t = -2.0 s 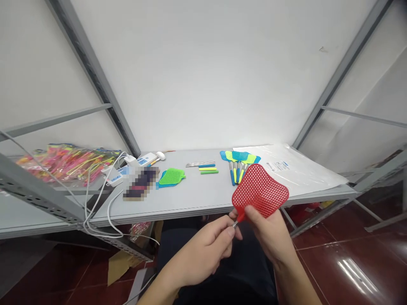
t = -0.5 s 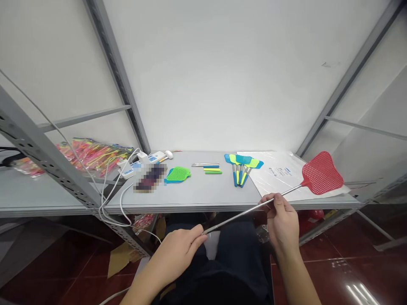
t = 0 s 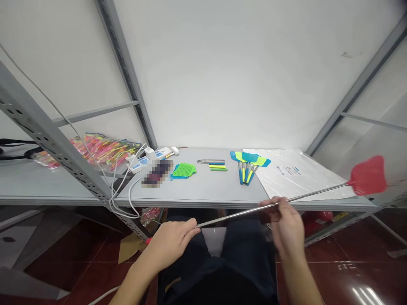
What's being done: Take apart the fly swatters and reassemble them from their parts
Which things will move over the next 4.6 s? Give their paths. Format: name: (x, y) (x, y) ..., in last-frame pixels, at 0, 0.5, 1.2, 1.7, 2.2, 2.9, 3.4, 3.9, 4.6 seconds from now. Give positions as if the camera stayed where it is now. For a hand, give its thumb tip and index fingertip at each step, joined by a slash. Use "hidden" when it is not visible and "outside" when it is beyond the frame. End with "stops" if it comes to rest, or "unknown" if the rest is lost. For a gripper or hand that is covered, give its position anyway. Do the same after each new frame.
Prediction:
red fly swatter: (368, 176) (356, 174) (371, 186) (323, 188) (304, 175) (244, 158) (242, 160) (245, 143) (242, 154)
left hand: (200, 229)/(192, 239) (194, 225)/(190, 230) (187, 221)/(183, 224) (196, 223)/(192, 225) (179, 205)/(177, 206) (200, 181)/(200, 189) (212, 174)/(210, 186) (230, 165)/(236, 175) (229, 162)/(230, 168)
right hand: (268, 200)/(259, 204) (255, 201)/(246, 204) (274, 199)/(267, 201) (237, 207)/(229, 209) (286, 180)/(280, 181) (248, 155)/(243, 154) (240, 149)/(238, 151) (237, 163)/(233, 169) (245, 162)/(244, 164)

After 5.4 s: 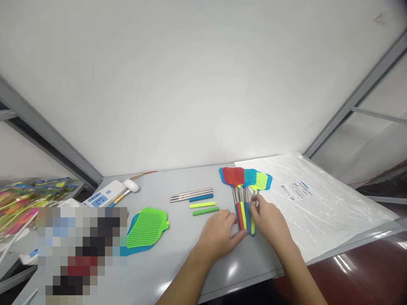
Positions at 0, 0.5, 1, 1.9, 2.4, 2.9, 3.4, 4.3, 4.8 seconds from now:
green swatter head: (148, 227) (148, 227) (148, 227) (148, 227) (149, 229) (145, 230) (176, 259) stops
green handle grip: (205, 211) (205, 211) (205, 211) (205, 211) (205, 211) (205, 211) (205, 211) (208, 214) (217, 233)
telescopic metal rod: hidden hidden hidden hidden (185, 202) (184, 201) (184, 202) (239, 188) (271, 212)
left hand: (245, 230)/(237, 226) (252, 238)/(247, 211) (254, 236)/(249, 212) (190, 235)/(195, 231) (159, 245)/(158, 231) (152, 245)/(159, 240) (157, 253)/(165, 248) (200, 222)/(199, 220) (210, 228)/(211, 230)
right hand: (253, 203)/(252, 202) (258, 217)/(255, 213) (257, 215)/(255, 210) (240, 224)/(238, 219) (193, 197)/(195, 199) (190, 196)/(192, 199) (190, 199)/(193, 202) (238, 194)/(237, 191) (262, 216)/(259, 211)

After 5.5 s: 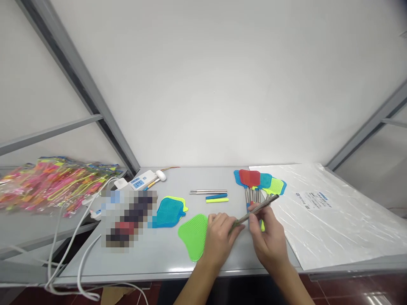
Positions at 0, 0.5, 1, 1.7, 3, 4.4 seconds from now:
green swatter head: (194, 235) (194, 235) (194, 235) (194, 235) (209, 254) (244, 215)
green handle grip: (232, 225) (236, 228) (209, 266) hidden hidden hidden
telescopic metal rod: (256, 210) (255, 212) (202, 294) hidden (178, 219) (212, 240)
left hand: (241, 225)/(239, 226) (239, 228)/(238, 229) (207, 278)/(211, 285) (166, 277)/(179, 274) (179, 230)/(183, 238) (202, 257)/(208, 243)
right hand: (253, 216)/(250, 210) (248, 219)/(245, 215) (242, 226)/(235, 259) (166, 231)/(162, 261) (215, 260)/(201, 239) (245, 215)/(246, 206)

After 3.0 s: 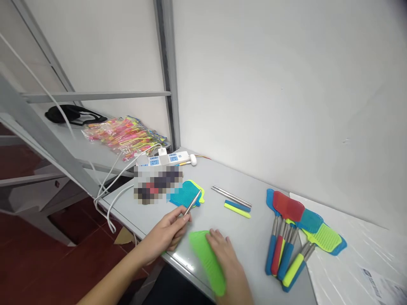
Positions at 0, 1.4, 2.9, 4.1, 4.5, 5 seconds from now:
green swatter head: (207, 258) (266, 243) (272, 266) outside outside hidden
telescopic metal rod: (193, 203) (217, 246) (227, 286) outside outside outside
left hand: (190, 214)/(190, 224) (199, 256)/(211, 246) (224, 294)/outside outside outside outside
right hand: (211, 269)/(206, 237) (269, 244)/(272, 234) (258, 272)/(258, 279) outside outside outside

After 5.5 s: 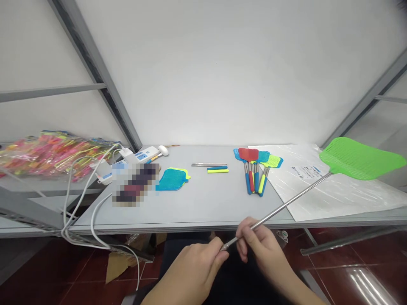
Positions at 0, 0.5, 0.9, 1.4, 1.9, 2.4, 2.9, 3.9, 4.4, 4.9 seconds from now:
green swatter head: (359, 159) (399, 145) outside outside outside outside (369, 187) (307, 166) (297, 154) (270, 160)
green handle grip: hidden hidden hidden hidden (188, 245) (197, 253) (191, 241) (196, 203) (205, 188) (217, 187)
telescopic metal rod: (277, 211) (286, 203) (280, 206) (297, 201) (319, 204) (309, 207) (267, 213) (246, 189) (245, 177) (239, 181)
left hand: (222, 252)/(217, 266) (206, 248)/(198, 264) (186, 246)/(180, 259) (201, 245)/(195, 258) (186, 239)/(184, 255) (200, 250)/(204, 252) (189, 237)/(190, 242) (201, 199)/(200, 208) (214, 187)/(213, 195) (222, 190)/(220, 195)
right hand: (245, 222)/(240, 232) (293, 194)/(285, 202) (295, 196)/(286, 203) (290, 200)/(279, 203) (293, 203)/(281, 209) (286, 204)/(268, 206) (293, 196)/(279, 197) (300, 170)/(299, 189) (280, 165)/(283, 169) (255, 173)/(252, 177)

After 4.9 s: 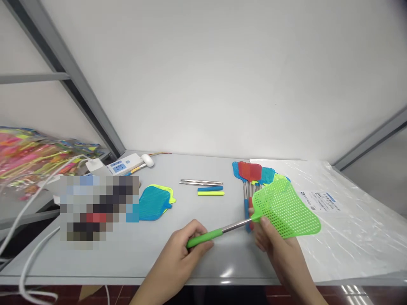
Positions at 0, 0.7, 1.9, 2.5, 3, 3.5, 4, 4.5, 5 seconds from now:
green swatter head: (284, 208) (284, 167) (263, 176) stops
green handle grip: (205, 238) (271, 218) (242, 220) stops
telescopic metal rod: (237, 225) (276, 193) hidden hidden hidden hidden (252, 196) stops
yellow handle grip: (211, 193) (211, 193) (212, 197) (213, 211) (199, 216) (202, 220) (199, 227) (179, 232) hidden
telescopic metal rod: hidden (200, 182) (190, 185) (205, 170) (214, 186) (205, 189) (157, 214) (145, 207) (139, 204)
left hand: (212, 239)/(208, 243) (268, 231)/(266, 234) (201, 211)/(203, 196) (197, 217)/(198, 211) (194, 218)/(195, 217) (198, 221)/(201, 218) (192, 227)/(197, 230) (163, 232)/(166, 245) (140, 223)/(147, 237)
right hand: (259, 218)/(254, 219) (272, 204)/(279, 222) (199, 178)/(201, 181) (208, 169)/(209, 170) (220, 184)/(220, 189) (207, 195)/(204, 197) (191, 175)/(203, 206) (151, 176)/(171, 215) (131, 173)/(130, 183)

